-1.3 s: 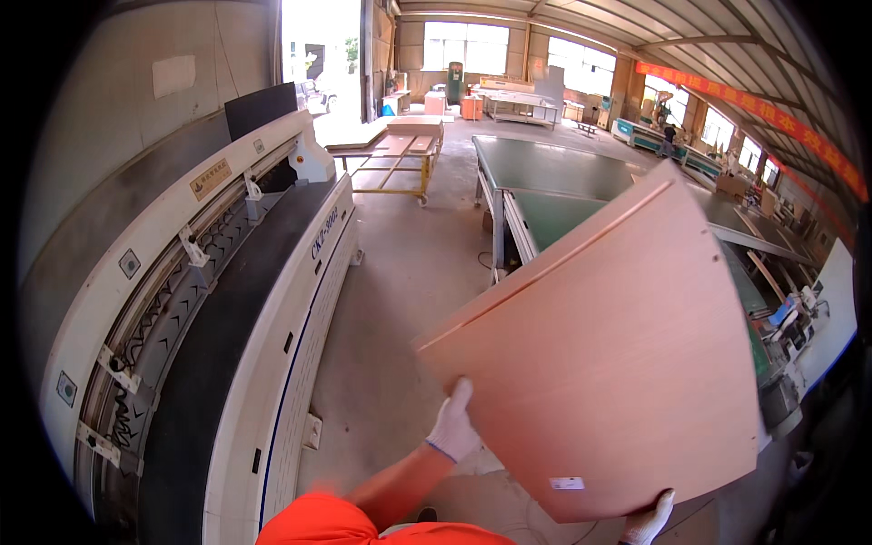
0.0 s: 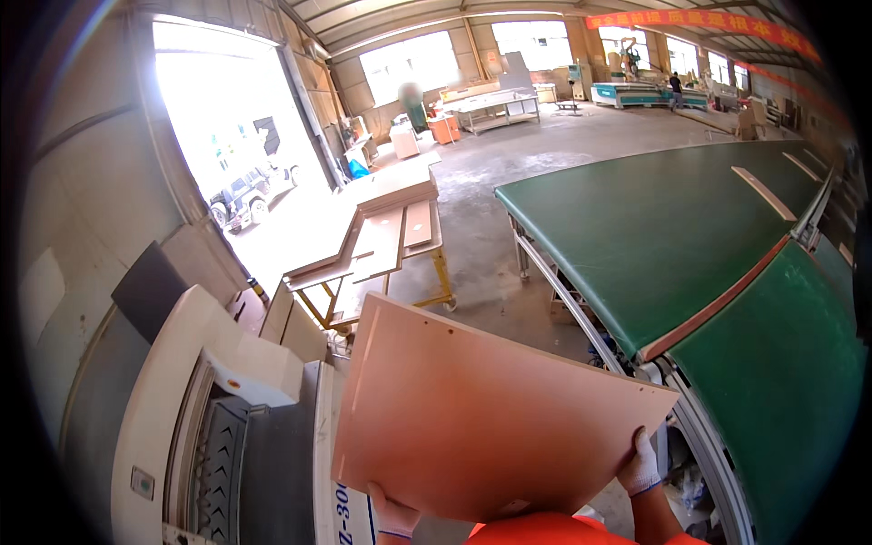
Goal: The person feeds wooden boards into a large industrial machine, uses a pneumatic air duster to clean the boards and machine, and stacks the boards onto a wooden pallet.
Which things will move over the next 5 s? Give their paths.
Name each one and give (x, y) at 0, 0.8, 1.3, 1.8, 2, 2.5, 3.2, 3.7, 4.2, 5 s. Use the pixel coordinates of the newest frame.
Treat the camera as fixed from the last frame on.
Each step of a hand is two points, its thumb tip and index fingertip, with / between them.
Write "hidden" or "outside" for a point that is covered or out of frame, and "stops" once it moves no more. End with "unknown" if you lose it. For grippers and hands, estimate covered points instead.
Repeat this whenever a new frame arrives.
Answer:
square brown wooden board with white label: (490, 420) (432, 255) (430, 190) (445, 147) (454, 147) (448, 149) (408, 174) (401, 179) hidden hidden
left hand: (363, 487)/(393, 458) (377, 313)/(393, 298) (387, 209)/(395, 208) (417, 173)/(423, 176) (435, 168)/(438, 172) (434, 166)/(435, 170) (431, 172)/(433, 175) (465, 190)/(467, 193) (486, 190)/(491, 194) (554, 215)/(570, 207)
right hand: (645, 429)/(620, 412) (512, 205)/(505, 217) (495, 164)/(486, 173) (487, 142)/(489, 147) (494, 144)/(497, 147) (474, 144)/(476, 147) (424, 169)/(425, 172) (454, 192)/(454, 196) (453, 202)/(454, 204) (428, 260)/(428, 263)

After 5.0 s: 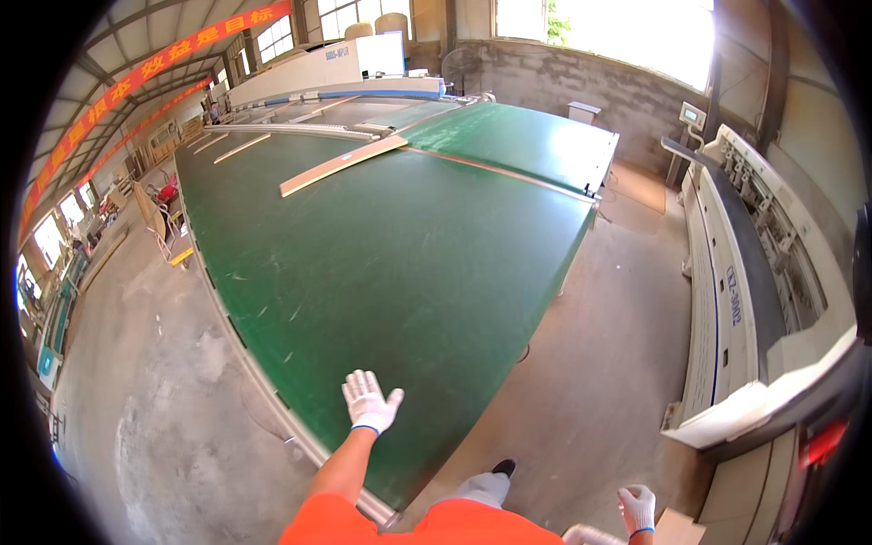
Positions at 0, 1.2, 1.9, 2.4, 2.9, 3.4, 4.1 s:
left hand: (398, 390)/(366, 371) (561, 215)/(543, 209) (619, 170)/(607, 163) (592, 148)/(581, 146) (575, 138)/(567, 137) (551, 134)/(546, 134) (522, 136)/(524, 138)
right hand: (622, 494)/(621, 495) (681, 270)/(681, 271) (691, 281)/(692, 282) (675, 204)/(676, 206) (647, 176)/(649, 178) (571, 119)/(571, 120) (513, 120)/(511, 122)

